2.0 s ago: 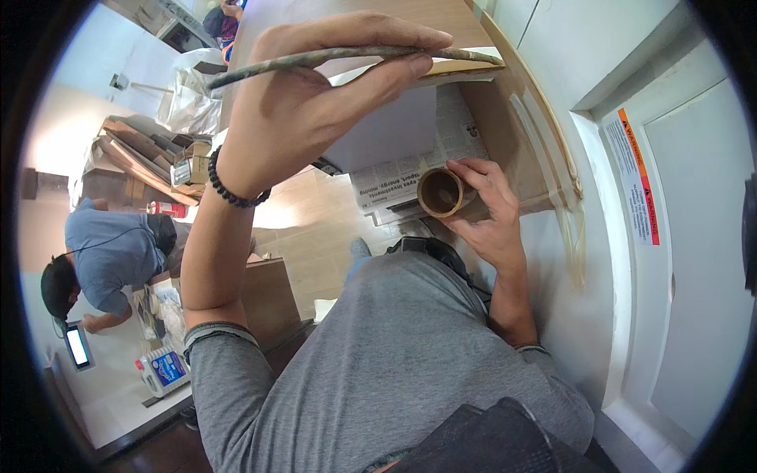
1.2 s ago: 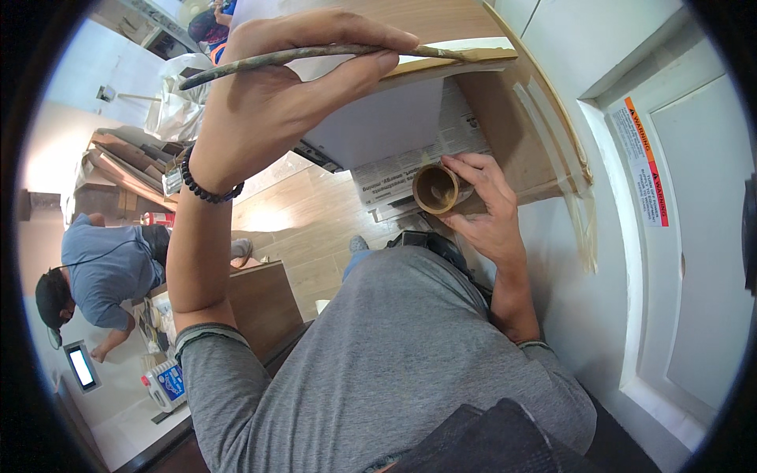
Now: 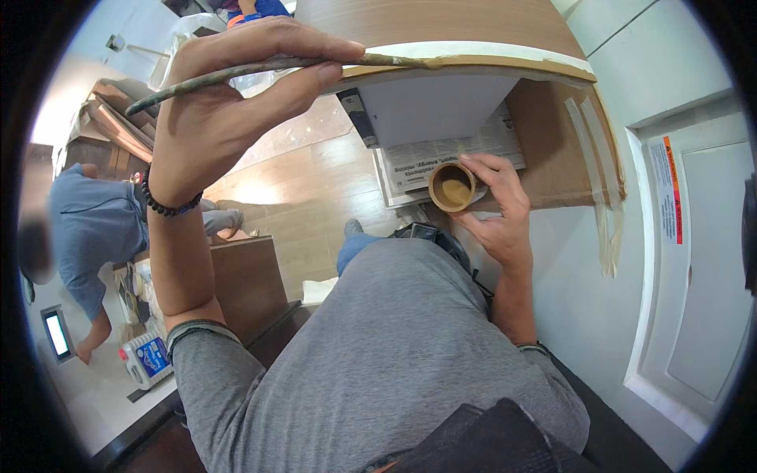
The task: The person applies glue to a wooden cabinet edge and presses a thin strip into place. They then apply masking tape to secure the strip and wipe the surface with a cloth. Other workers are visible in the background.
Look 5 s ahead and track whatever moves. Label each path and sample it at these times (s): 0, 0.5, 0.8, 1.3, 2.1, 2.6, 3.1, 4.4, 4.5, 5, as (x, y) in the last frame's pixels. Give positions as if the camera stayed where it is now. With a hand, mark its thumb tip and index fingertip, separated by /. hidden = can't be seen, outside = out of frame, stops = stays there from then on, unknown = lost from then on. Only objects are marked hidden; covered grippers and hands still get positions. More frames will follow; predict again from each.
long thin paintbrush: (278, 64) (214, 104) (174, 138) (272, 277) (217, 239) (168, 150) (200, 70) (256, 12) (259, 15) (271, 24)
small round cup of tan glue: (454, 188) (436, 183) (421, 179) (382, 189) (314, 184) (264, 99) (277, 57) (296, 6) stops
left hand: (318, 84)/(345, 55) (240, 116)/(258, 87) (182, 148)/(190, 120) (300, 268)/(295, 251) (214, 243)/(219, 224) (168, 176)/(172, 150) (197, 88)/(196, 83) (253, 22)/(257, 19) (256, 24)/(259, 21) (265, 39)/(269, 38)
right hand: (451, 209)/(463, 159) (436, 204)/(442, 154) (423, 200)/(420, 149) (382, 217)/(373, 164) (316, 208)/(303, 167) (255, 121)/(267, 92) (265, 71)/(280, 52) (285, 13)/(302, 2) stops

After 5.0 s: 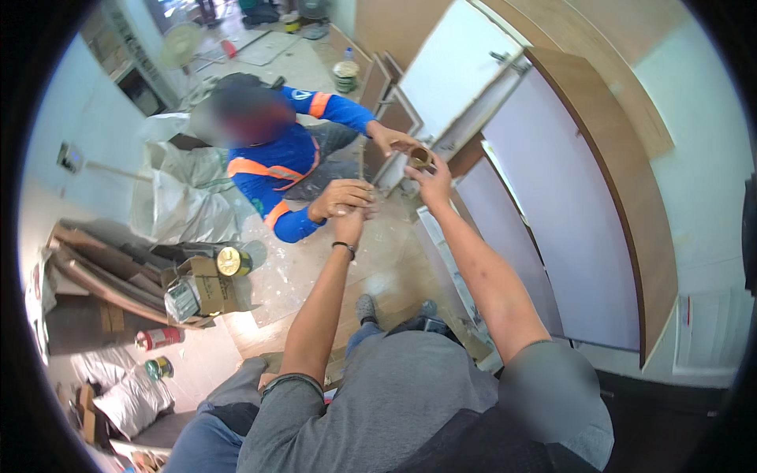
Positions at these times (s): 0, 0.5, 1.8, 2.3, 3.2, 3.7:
left hand: (362, 201)/(363, 197) (355, 230)/(358, 232) (605, 367)/(621, 364) (622, 368)/(642, 365) (629, 366)/(637, 362) (645, 360)/(650, 356)
right hand: (404, 169)/(419, 151) (399, 165)/(420, 148) (555, 377)/(559, 371) (577, 363)/(580, 355) (587, 336)/(587, 328) (594, 327)/(594, 318)

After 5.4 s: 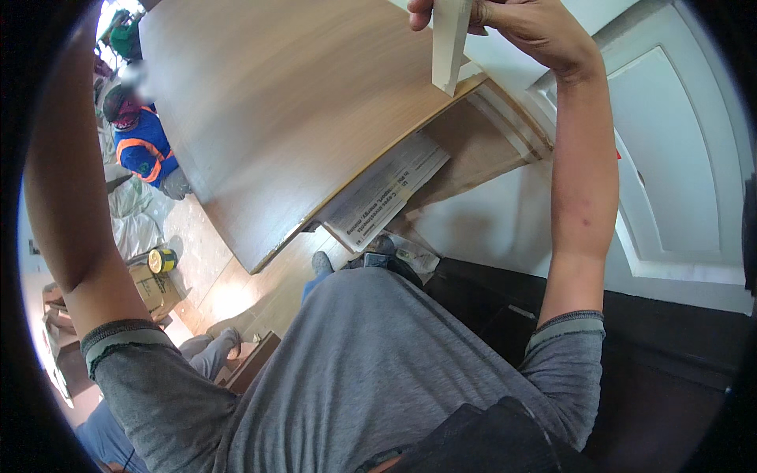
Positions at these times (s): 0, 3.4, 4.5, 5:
wide strip of masking tape: (450, 35) (563, 120) (223, 329) (170, 266)
right hand: (453, 19)/(416, 1) (650, 177)/(657, 130) (202, 358)/(191, 353) (147, 270)/(139, 261)

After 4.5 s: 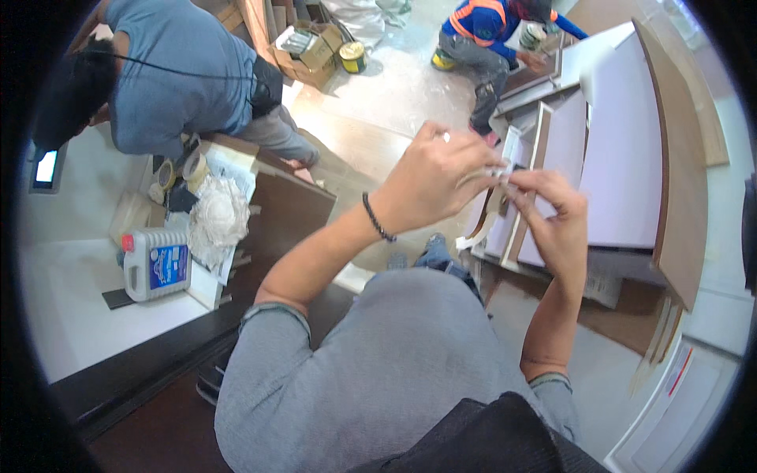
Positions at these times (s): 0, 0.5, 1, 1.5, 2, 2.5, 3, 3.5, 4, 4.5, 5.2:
wide strip of masking tape: (494, 195) (480, 78) outside outside outside hidden hidden hidden hidden hidden hidden
left hand: (493, 184)/(499, 168) (477, 71)/(473, 66) outside outside outside outside outside outside (347, 40)/(345, 42) (457, 81)/(457, 87) (515, 164)/(511, 166)
right hand: (512, 194)/(512, 177) (490, 77)/(492, 64) outside outside outside outside outside (394, 48)/(395, 52) (392, 105)/(386, 107) (400, 190)/(397, 194) (584, 282)/(585, 292)

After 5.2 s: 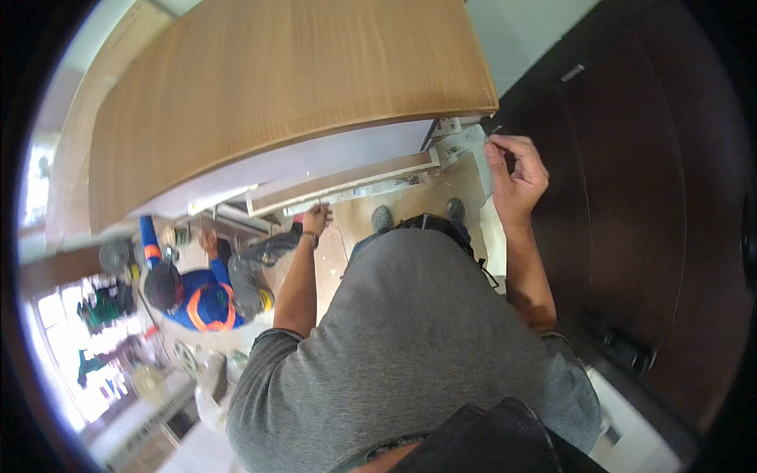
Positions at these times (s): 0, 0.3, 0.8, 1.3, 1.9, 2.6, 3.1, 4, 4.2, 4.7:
long cream strip of masking tape: hidden hidden hidden (469, 116) (478, 98) (478, 44) (465, 6) outside outside outside
left hand: (327, 204)/(330, 204) (350, 226)/(350, 221) (390, 258)/(388, 254) (390, 180)/(380, 168) (434, 156)/(410, 137) (430, 155)/(408, 140) (422, 155)/(400, 143) (445, 159)/(446, 145) (468, 78)/(454, 60) outside
right hand: (483, 147)/(492, 139) (464, 124)/(493, 99) (474, 120)/(479, 113) (478, 110)/(479, 107) (480, 99)/(486, 90) (500, 48)/(499, 37) (505, 3)/outside outside outside outside

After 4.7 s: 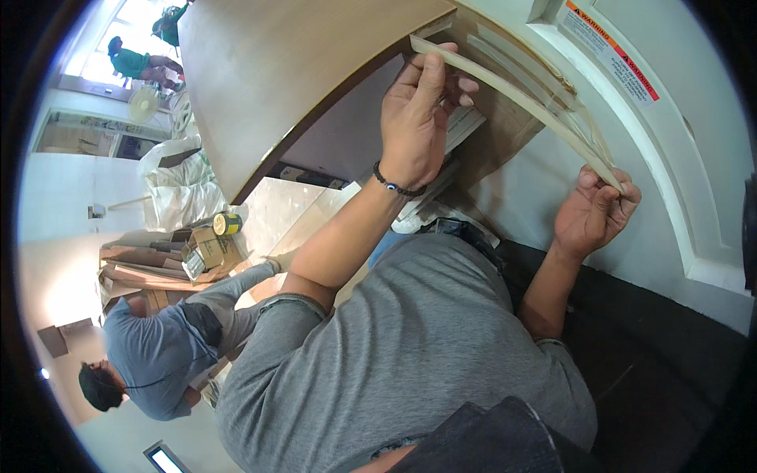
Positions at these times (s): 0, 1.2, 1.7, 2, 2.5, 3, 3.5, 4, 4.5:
long cream strip of masking tape: (526, 103) (480, 78) (482, 72) (501, 70) (463, 149) (402, 180) (389, 192) (398, 192) (408, 192)
left hand: (428, 56)/(454, 51) (502, 81)/(497, 67) (436, 90)/(433, 80) (432, 86)/(431, 76) (369, 172)/(360, 164) (265, 197)/(250, 192) (262, 189)/(246, 185) stops
right hand: (611, 193)/(619, 184) (487, 32)/(497, 14) (493, 36)/(504, 16) (513, 46)/(524, 30) (472, 123)/(476, 107) (398, 155)/(399, 144) (387, 165)/(389, 155) (399, 167)/(403, 156) (408, 168)/(412, 158)

